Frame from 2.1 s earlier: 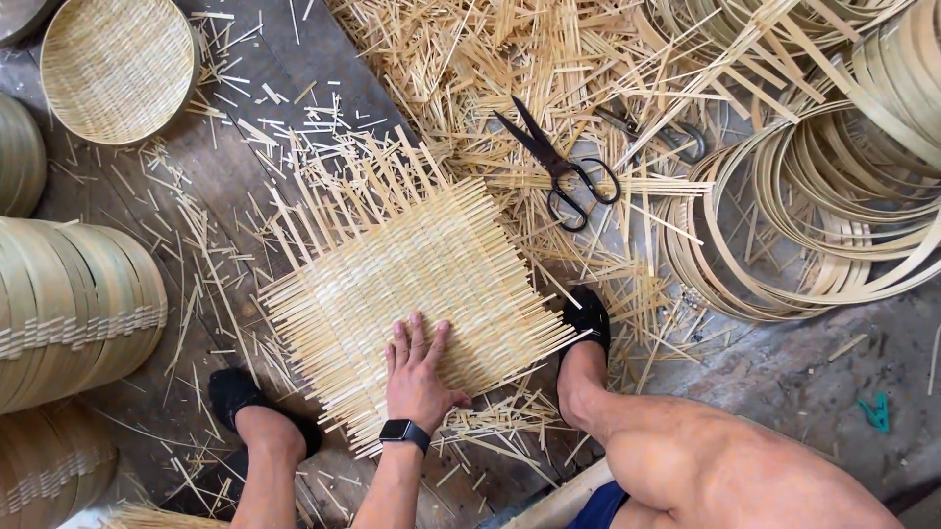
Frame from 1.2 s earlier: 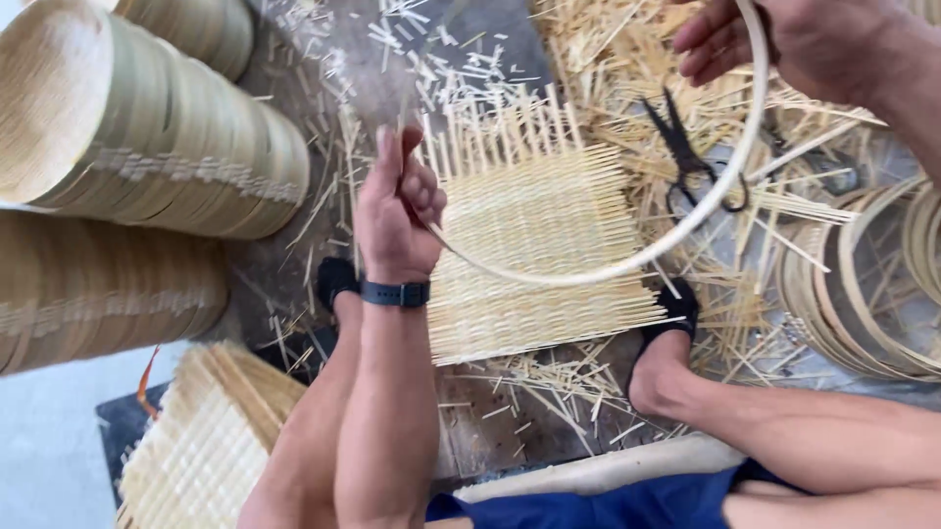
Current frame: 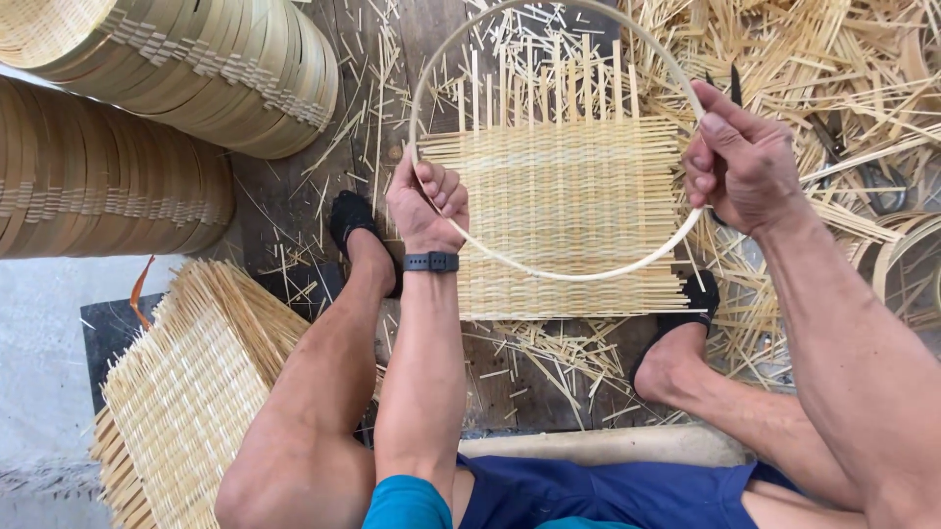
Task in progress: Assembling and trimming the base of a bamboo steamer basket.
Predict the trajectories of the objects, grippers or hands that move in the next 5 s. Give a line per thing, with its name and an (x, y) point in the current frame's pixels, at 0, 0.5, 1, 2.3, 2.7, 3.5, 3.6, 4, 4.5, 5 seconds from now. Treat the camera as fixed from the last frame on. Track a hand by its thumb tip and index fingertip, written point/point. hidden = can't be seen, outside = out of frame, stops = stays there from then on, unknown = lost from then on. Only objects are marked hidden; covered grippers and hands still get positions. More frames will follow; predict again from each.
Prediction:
woven bamboo mat: (556, 217) (556, 217) (556, 217) (556, 217) (556, 217) (568, 186) (569, 190) (570, 194) (563, 210) (558, 220)
thin bamboo hoop: (559, 140) (571, 154) (559, 203) (564, 213) (564, 217) (571, 211) (576, 212) (570, 214) (563, 225) (557, 230)
left hand: (398, 147)/(417, 177) (413, 155)/(431, 180) (461, 215)/(450, 210) (471, 232)/(462, 229) (471, 237)/(461, 230) (548, 146)/(541, 121) (550, 131)/(551, 118) (550, 135)/(552, 127) (543, 142)/(529, 161) (524, 142)/(520, 154)
right hand: (701, 116)/(685, 86) (700, 126)/(684, 91) (649, 202)/(650, 172) (646, 213)/(657, 208) (651, 211)/(661, 204) (522, 313)/(530, 250) (521, 307)/(531, 251) (541, 202)/(552, 170) (565, 135)/(566, 138) (603, 141)/(606, 190)

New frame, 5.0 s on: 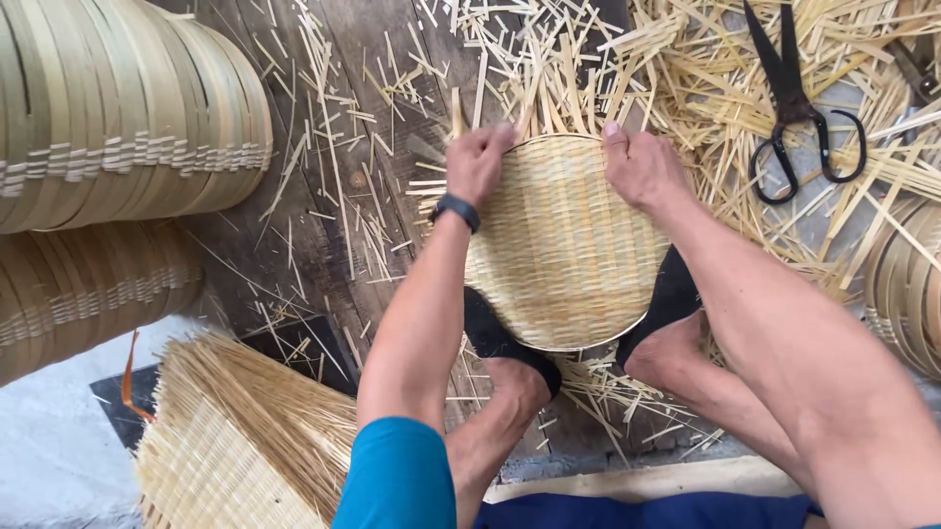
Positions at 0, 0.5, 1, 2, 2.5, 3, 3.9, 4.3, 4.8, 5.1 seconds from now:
woven bamboo mat: (566, 235) (565, 246) (551, 220) (579, 226) (580, 246) (576, 246) (558, 234) (567, 236) stops
thin bamboo hoop: (568, 242) (568, 249) (551, 222) (591, 222) (583, 238) (579, 240) (562, 227) (570, 232) stops
round wooden mold with two handles: hidden hidden hidden (591, 224) (581, 236) (579, 240) (562, 227) (570, 232) stops
large black scissors: (793, 107) (793, 107) (793, 107) (793, 107) (777, 108) (788, 122) (699, 171) (696, 167) (694, 167) (660, 158)
left hand: (509, 137)/(507, 148) (453, 180)/(460, 196) (394, 244)/(402, 244) (417, 219)/(446, 212) (597, 300)/(602, 185) (584, 294)/(609, 194) (615, 247)/(552, 184) (616, 262)/(571, 186) (602, 284)/(596, 197) (595, 287)/(599, 205)
right hand: (612, 123)/(622, 181) (632, 135)/(639, 159) unknown

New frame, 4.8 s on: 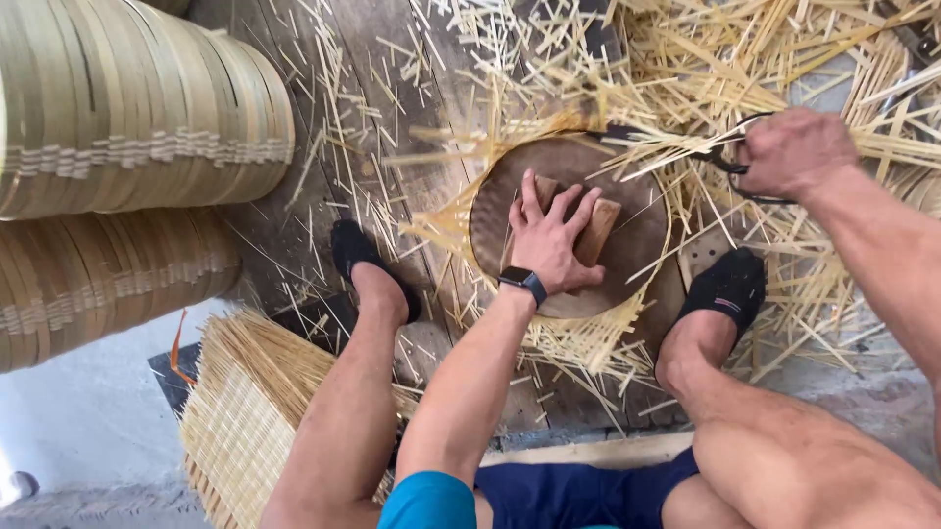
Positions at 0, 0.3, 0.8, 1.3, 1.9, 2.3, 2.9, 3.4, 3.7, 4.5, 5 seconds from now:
woven bamboo mat: (566, 231) (564, 231) (563, 222) (554, 218) (552, 220) (551, 224) (547, 223) (550, 219) stops
large black scissors: (703, 150) (665, 143) (673, 152) (680, 155) (653, 147) (666, 146) (655, 146) (663, 144) (682, 143) (660, 154) (650, 144)
left hand: (600, 273)/(590, 185) (593, 277)/(595, 194) (620, 253)/(547, 169) (613, 238)/(519, 183) (598, 276)/(559, 182) (573, 294)/(581, 198) (615, 244)/(530, 184) (607, 270)/(557, 179) (590, 282)/(569, 183) (583, 278)/(587, 190) (593, 256)/(501, 192)
right hand: (736, 159)/(768, 160) (688, 166)/(724, 125) (692, 184)/(740, 135) (694, 177)/(739, 139) (679, 169)/(722, 136) (682, 165)/(726, 124) (689, 170)/(717, 132) (692, 164)/(732, 143) (715, 154)/(752, 157) (707, 196)/(730, 150) (698, 172)/(727, 137)

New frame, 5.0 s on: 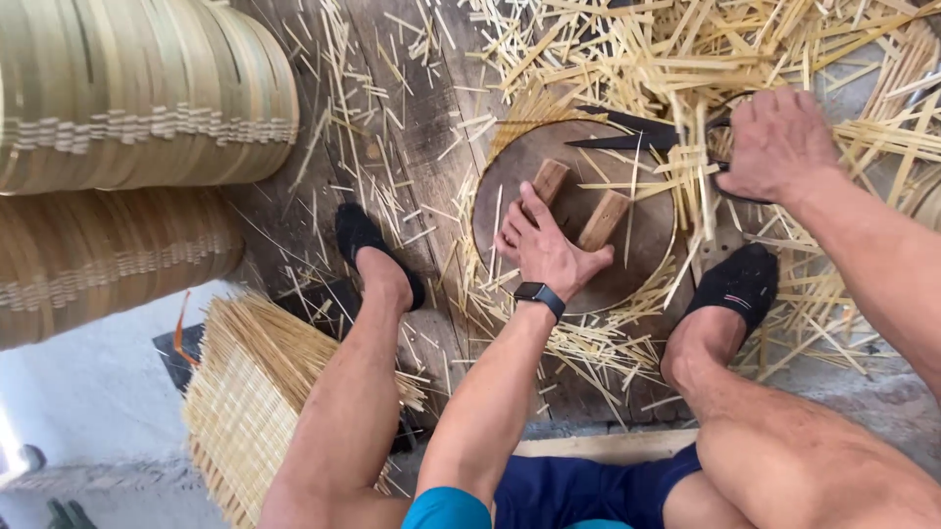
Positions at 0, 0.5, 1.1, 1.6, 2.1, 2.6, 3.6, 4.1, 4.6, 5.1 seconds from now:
thin bamboo hoop: (575, 216) (569, 220) (574, 219) (582, 223) (581, 230) (572, 235) (577, 250) (585, 244) stops
round wooden mold with two handles: (575, 216) (569, 220) (574, 219) (582, 223) (581, 230) (572, 235) (577, 250) (585, 244) stops
large black scissors: (673, 138) (698, 145) (680, 139) (678, 140) (691, 143) (764, 110) (768, 120) stops
left hand: (610, 253)/(518, 186) (631, 221)/(514, 194) (636, 244)/(535, 179) (627, 278)/(565, 179) (603, 300)/(591, 190) (575, 305)/(597, 208) (577, 2)/outside (581, 134)/(564, 143) (598, 148)/(582, 143) (490, 227)/(487, 228)
right hand: (724, 168)/(756, 132) (732, 165)/(776, 148) (710, 161)/(755, 131) (715, 169)/(757, 131) (724, 176)/(761, 132) (778, 138)/(825, 147) outside (734, 191)/(779, 160) (665, 223)/(680, 223) (668, 250)/(699, 239)

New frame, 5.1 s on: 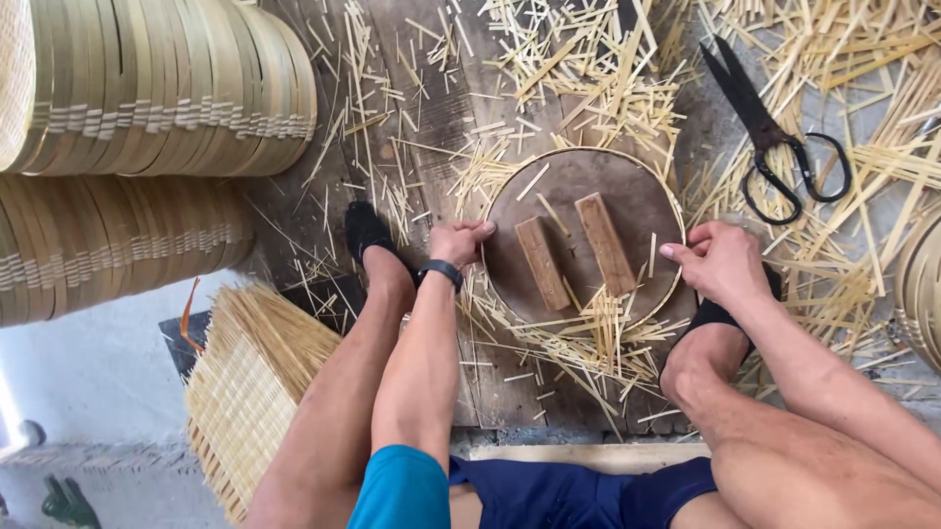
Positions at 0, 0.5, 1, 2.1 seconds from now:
thin bamboo hoop: (584, 242) (584, 237) (591, 222) (561, 178)
round wooden mold with two handles: (584, 242) (584, 237) (591, 222) (565, 178)
left hand: (491, 222)/(488, 223) (512, 293)/(519, 297) (536, 293)/(549, 293) (520, 257)/(505, 235)
right hand: (664, 251)/(694, 241) (675, 256)/(679, 250) (679, 245)/(677, 248) (665, 206)/(657, 175)

